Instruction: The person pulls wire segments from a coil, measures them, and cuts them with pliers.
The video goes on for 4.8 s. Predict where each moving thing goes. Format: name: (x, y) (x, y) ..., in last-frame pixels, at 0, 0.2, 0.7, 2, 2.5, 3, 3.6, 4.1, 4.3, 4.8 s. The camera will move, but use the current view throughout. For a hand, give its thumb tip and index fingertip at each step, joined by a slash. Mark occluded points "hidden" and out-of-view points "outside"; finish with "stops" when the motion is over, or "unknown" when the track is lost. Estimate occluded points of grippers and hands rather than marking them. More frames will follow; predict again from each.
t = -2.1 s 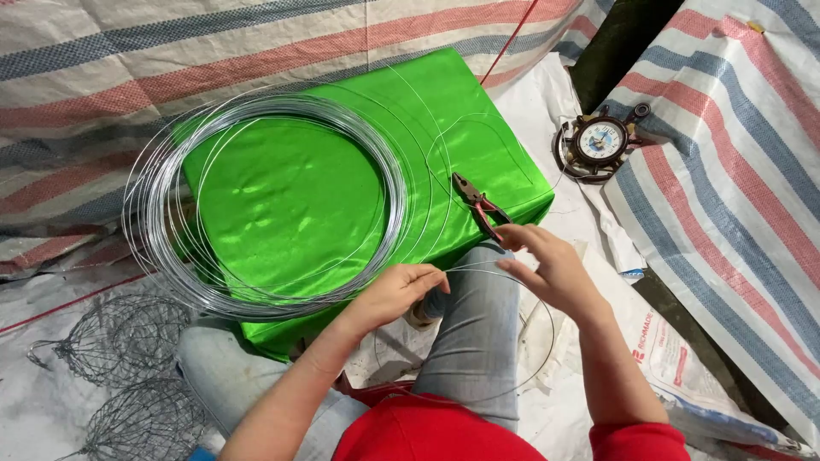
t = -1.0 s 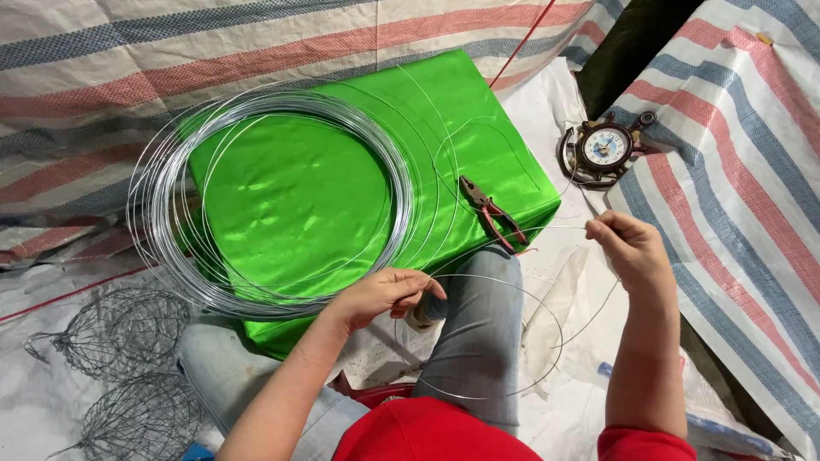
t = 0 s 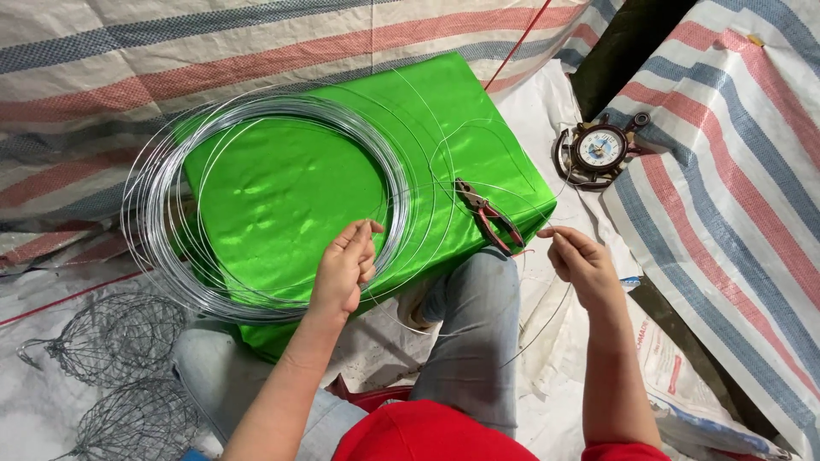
silver wire loop: (464, 275) (448, 257) (440, 249) (451, 252) (476, 301) (487, 323) (460, 290) (420, 269) (423, 267) (419, 261)
left hand: (365, 225)/(380, 227) (350, 220)/(364, 221) (353, 228)/(368, 229) (359, 239)/(376, 239) (371, 270)/(382, 279) (389, 287)/(401, 294) (342, 262)/(358, 264) (322, 258)/(335, 256) (334, 264)/(347, 262) (332, 265)/(344, 264)
right hand: (559, 236)/(543, 232) (537, 239)/(521, 228) (526, 237)/(509, 233) (555, 242)/(533, 253) (592, 242)/(582, 242) (614, 243)/(603, 245) (575, 255)/(563, 251) (522, 256)/(508, 247) (518, 251)/(503, 241) (513, 255)/(501, 244)

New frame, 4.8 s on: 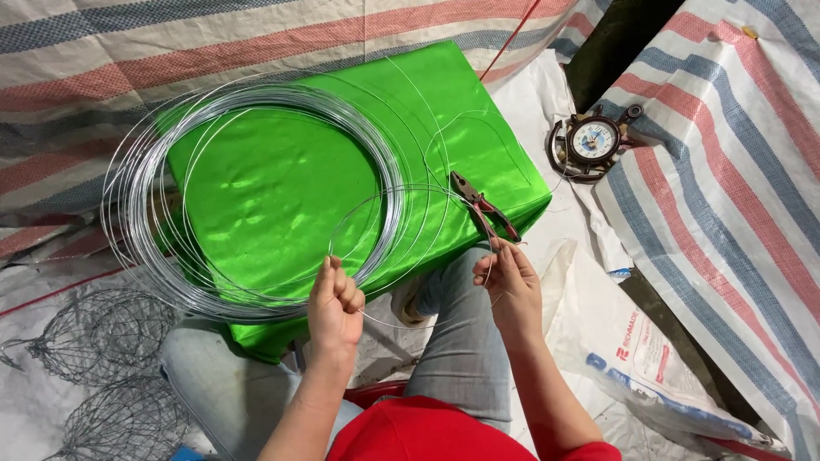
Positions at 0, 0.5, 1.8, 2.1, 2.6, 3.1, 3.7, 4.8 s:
silver wire loop: (413, 256) (417, 257) (446, 245) (440, 249) (372, 328) (358, 328) (399, 259) (424, 237)
left hand: (324, 261)/(336, 260) (334, 265)/(346, 263) (352, 255)/(367, 255) (349, 245)/(367, 247) (330, 252)/(351, 253) (318, 248)/(339, 251) (319, 243)/(340, 248) (333, 236)/(348, 240)
right hand: (507, 250)/(495, 238) (507, 253)/(498, 237) (548, 246)/(530, 248) (540, 269)/(520, 274) (438, 394)/(424, 397) (415, 406)/(404, 402) (491, 298)/(469, 301) (510, 241)/(497, 247)

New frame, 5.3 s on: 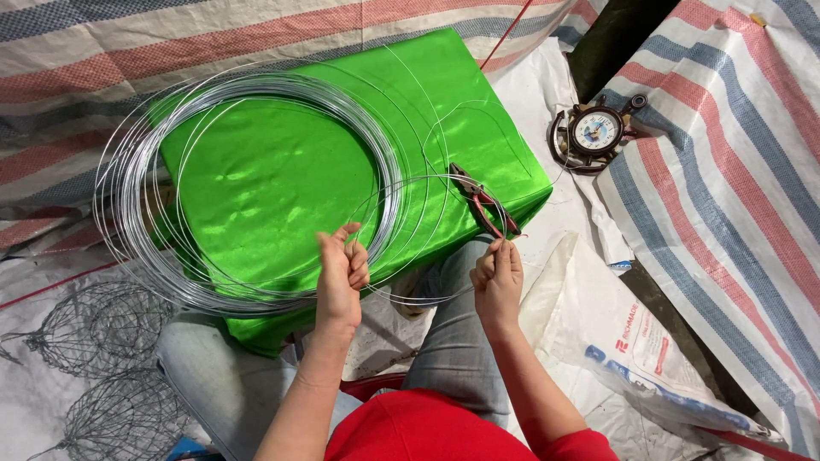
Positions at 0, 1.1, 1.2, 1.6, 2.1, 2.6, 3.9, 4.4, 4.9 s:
silver wire loop: (429, 239) (417, 251) (416, 253) (439, 320) (448, 340) (450, 341) (459, 342) stops
left hand: (313, 233)/(354, 227) (349, 247)/(373, 257) (348, 247)/(372, 258) (403, 278)/(413, 286) (420, 307)/(428, 302) (406, 277)/(428, 287) (405, 287)/(417, 274) (399, 288)/(423, 304) (412, 324)/(422, 326)
right hand: (510, 243)/(495, 248) (491, 243)/(476, 246) (488, 246)/(474, 246) (466, 256)/(467, 232) (416, 299)/(407, 298) (419, 309)/(410, 308) (421, 302)/(420, 307) (427, 306)/(423, 308) (428, 314)/(424, 313)

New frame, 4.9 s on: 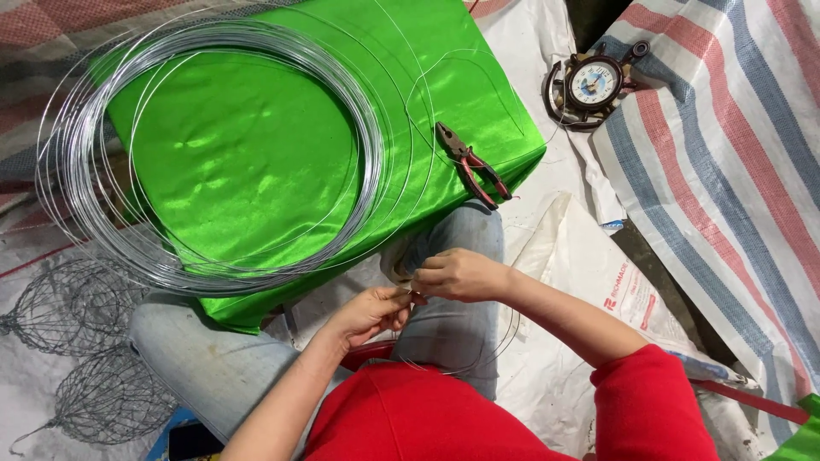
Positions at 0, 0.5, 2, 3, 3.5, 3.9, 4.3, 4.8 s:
silver wire loop: (459, 320) (455, 324) hidden (281, 219) (384, 206) (428, 290) (433, 294) (421, 292)
short thin wire piece: hidden hidden hidden (554, 175) (641, 244) (532, 352) (455, 362) (452, 352)
right hand: (424, 288)/(420, 287) (418, 290)/(422, 292) (498, 281)/(501, 279) (554, 232)/(547, 222) (742, 257)/(742, 260) (517, 243)/(519, 245) (421, 310)/(407, 302) (394, 308)/(376, 298)

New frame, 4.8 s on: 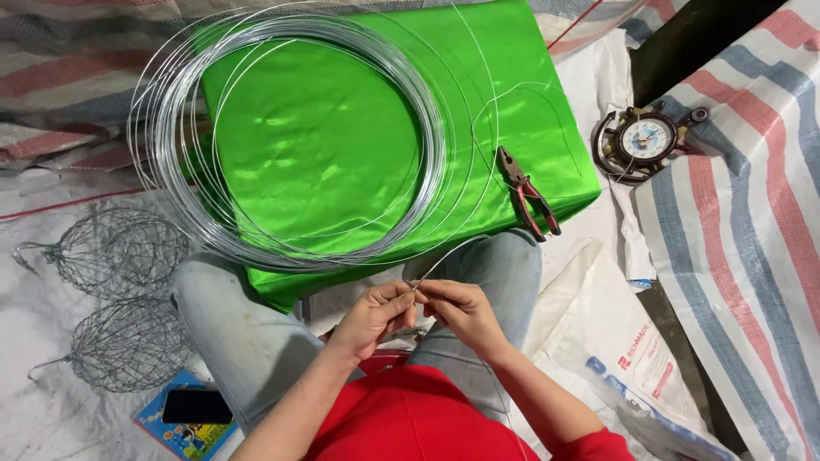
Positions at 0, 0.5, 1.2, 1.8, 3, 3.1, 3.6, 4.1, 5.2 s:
silver wire loop: (455, 288) (444, 301) (436, 296) (441, 295) (438, 307) (438, 311) (445, 320) (459, 327) (473, 329)
short thin wire piece: (474, 346) (478, 350) (479, 340) (453, 319) (413, 303) (411, 306) (405, 334) (415, 336) (428, 349)
left hand: (412, 293)/(416, 302) (414, 287)/(414, 276) (395, 281)/(399, 276) (395, 282)/(398, 271) (397, 287)/(401, 282) (400, 293)/(404, 293) (407, 309)/(412, 307) (425, 320)/(425, 323) (425, 297)/(426, 302)
right hand: (428, 298)/(415, 286) (423, 291)/(416, 286) (419, 289)/(408, 283) (420, 280)/(407, 274) (428, 276)/(411, 271) (426, 277)/(410, 271) (419, 292)/(417, 303) (430, 316)/(431, 316) (432, 290)/(438, 303)

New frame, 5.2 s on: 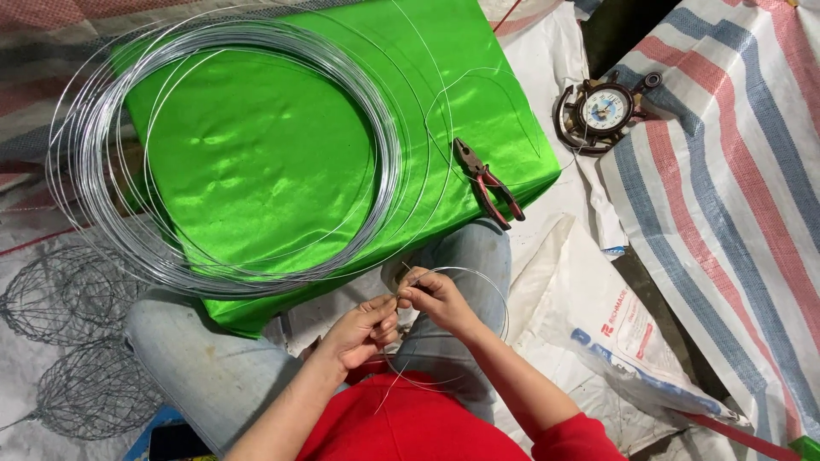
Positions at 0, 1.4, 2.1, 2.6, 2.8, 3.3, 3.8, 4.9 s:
silver wire loop: (446, 325) (373, 249) (370, 250) (371, 257) (364, 256) (356, 257) (413, 260) (454, 285)
long thin bent wire: (471, 72) (471, 72) (619, 37) outside (619, 26) outside (573, 431) (486, 341)
left hand: (395, 299)/(397, 305) (304, 258)/(318, 255) (298, 261)/(313, 257) (292, 268)/(307, 264) (287, 270)/(302, 266) (278, 271)/(293, 268) (341, 264)/(357, 262) (405, 281)/(420, 280)
right hand: (400, 292)/(407, 304) (520, 125)/(545, 110) (633, 117)/(618, 106) (765, 116)/(768, 81) (631, 83)/(618, 80) (756, 157)/(742, 133) (615, 410)/(621, 403) (447, 249)/(439, 253)

